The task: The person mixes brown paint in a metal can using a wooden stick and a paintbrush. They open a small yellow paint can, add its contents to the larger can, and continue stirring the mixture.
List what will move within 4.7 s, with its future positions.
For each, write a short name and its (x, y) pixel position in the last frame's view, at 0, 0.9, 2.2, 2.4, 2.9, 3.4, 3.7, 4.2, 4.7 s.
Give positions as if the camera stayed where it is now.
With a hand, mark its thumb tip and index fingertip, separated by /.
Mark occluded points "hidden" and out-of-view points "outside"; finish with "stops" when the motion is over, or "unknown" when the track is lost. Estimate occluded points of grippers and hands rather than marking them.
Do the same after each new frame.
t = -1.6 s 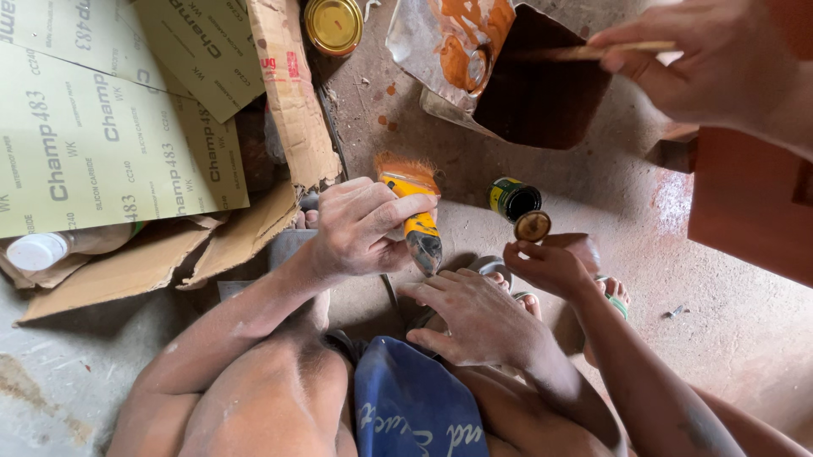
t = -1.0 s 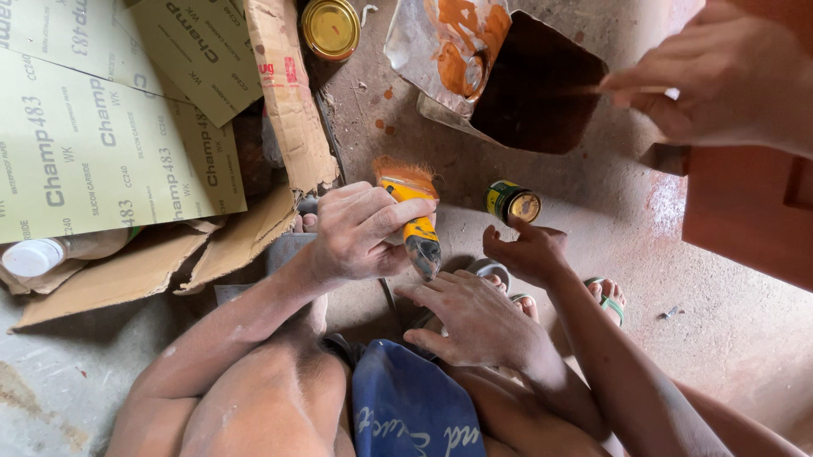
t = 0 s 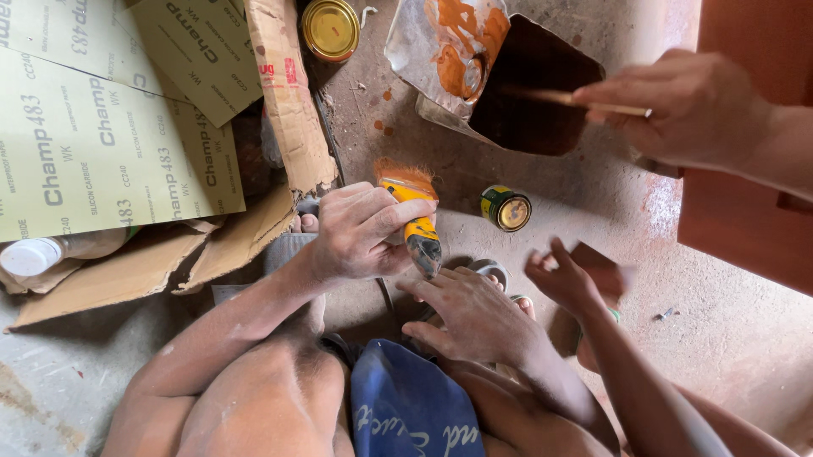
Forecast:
wooden stirring stick: (572, 99) (584, 135) (661, 71) (640, 55) (675, 128) (607, 74) stops
left hand: (436, 232)/(430, 204) (437, 228)/(427, 196) (435, 225)/(425, 192) (431, 222)/(426, 192) (438, 232)/(425, 195) (433, 221)/(425, 194) (423, 217)/(419, 195) (422, 211)/(422, 197) (430, 215)/(426, 198)
right hand: (450, 299)/(446, 271) (428, 263)/(426, 234) (413, 273)/(429, 262) (413, 273)/(428, 262) (413, 273)/(426, 260) (428, 266)/(431, 248) (506, 225)/(548, 192) (498, 218)/(555, 201) (507, 218)/(561, 198)

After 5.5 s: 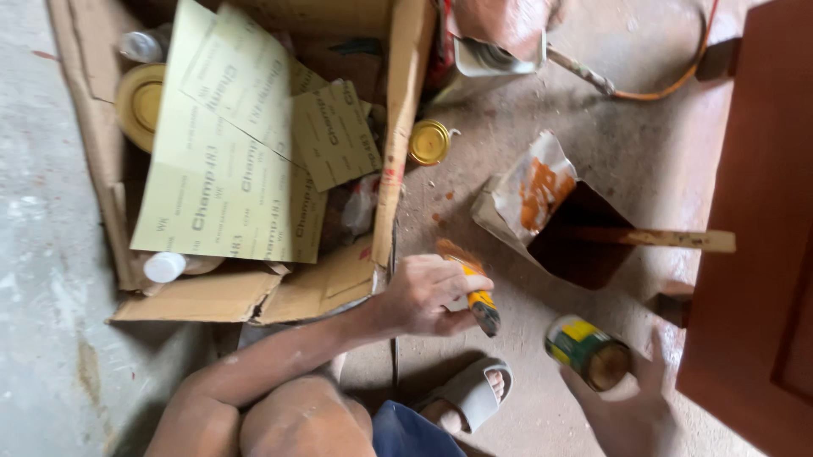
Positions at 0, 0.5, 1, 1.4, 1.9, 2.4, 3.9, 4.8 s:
yellow-handled paintbrush: (474, 287) (471, 259) (444, 224) (454, 233) (446, 232) (466, 288) (468, 273) (465, 283)
small yellow-green paint can: (588, 353) outside outside outside outside outside hidden hidden
wooden stirring stick: (642, 237) (642, 237) (642, 237) (642, 237) (642, 237) (642, 237) (584, 258) (674, 318)
left hand: (489, 313)/(487, 286) (480, 284)/(482, 254) (475, 248)/(476, 246) (468, 258)/(467, 240) (453, 244)/(449, 230) (479, 293)/(480, 280) (480, 280)/(479, 268) (479, 288)/(480, 276)
right hand: (569, 374)/(657, 334) outside outside outside (417, 76)/(426, 50) (714, 221)/(770, 209) (600, 252)/(599, 244) (786, 410)/(769, 385)

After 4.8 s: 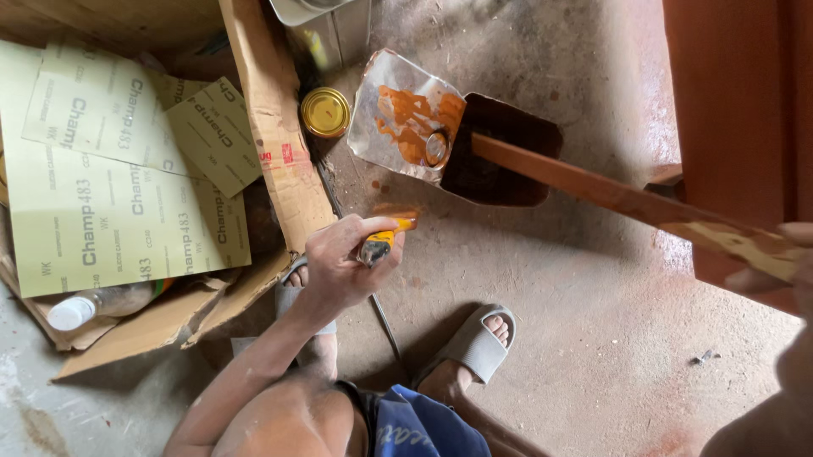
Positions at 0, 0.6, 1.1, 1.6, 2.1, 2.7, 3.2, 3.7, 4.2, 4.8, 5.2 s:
wooden stirring stick: (635, 203) (631, 183) (538, 153) (539, 174) (534, 165) (530, 164) (529, 154) (613, 245) (640, 253) (652, 237) (659, 230)
right hand: (760, 262)/(741, 241) (717, 274)/(710, 259) (541, 161)/(539, 153) (532, 160)/(531, 161) (528, 158)/(531, 160) (533, 158)/(533, 153) (527, 153)/(527, 147) (649, 267)/(648, 255) (704, 279)/(699, 273) (795, 290)/(765, 289) (779, 272)/(763, 264)

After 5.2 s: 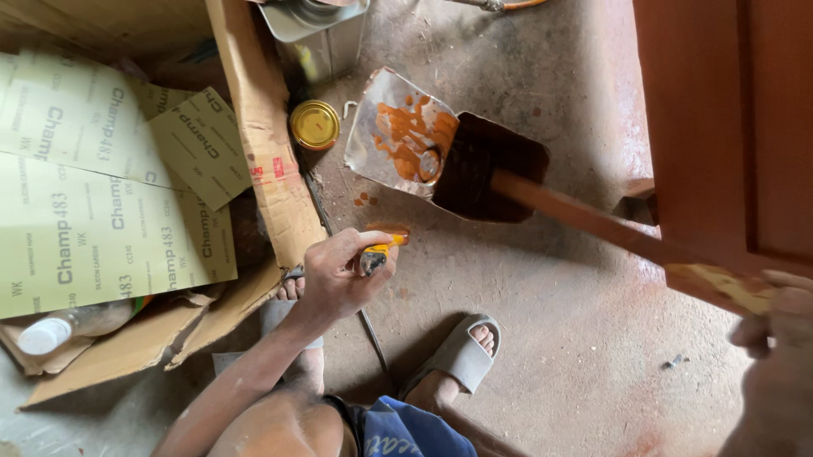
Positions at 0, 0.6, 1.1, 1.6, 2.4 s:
yellow-handled paintbrush: (379, 249) (376, 235) (380, 235) (386, 248) (465, 308)
wooden stirring stick: (642, 245) outside outside outside hidden
left hand: (394, 254)/(392, 237) (392, 245)/(387, 229) (387, 250)/(390, 232) (390, 252)/(393, 240) (448, 315)/(443, 285)
right hand: (746, 282)/(731, 275) outside outside outside (460, 321)/(469, 284)

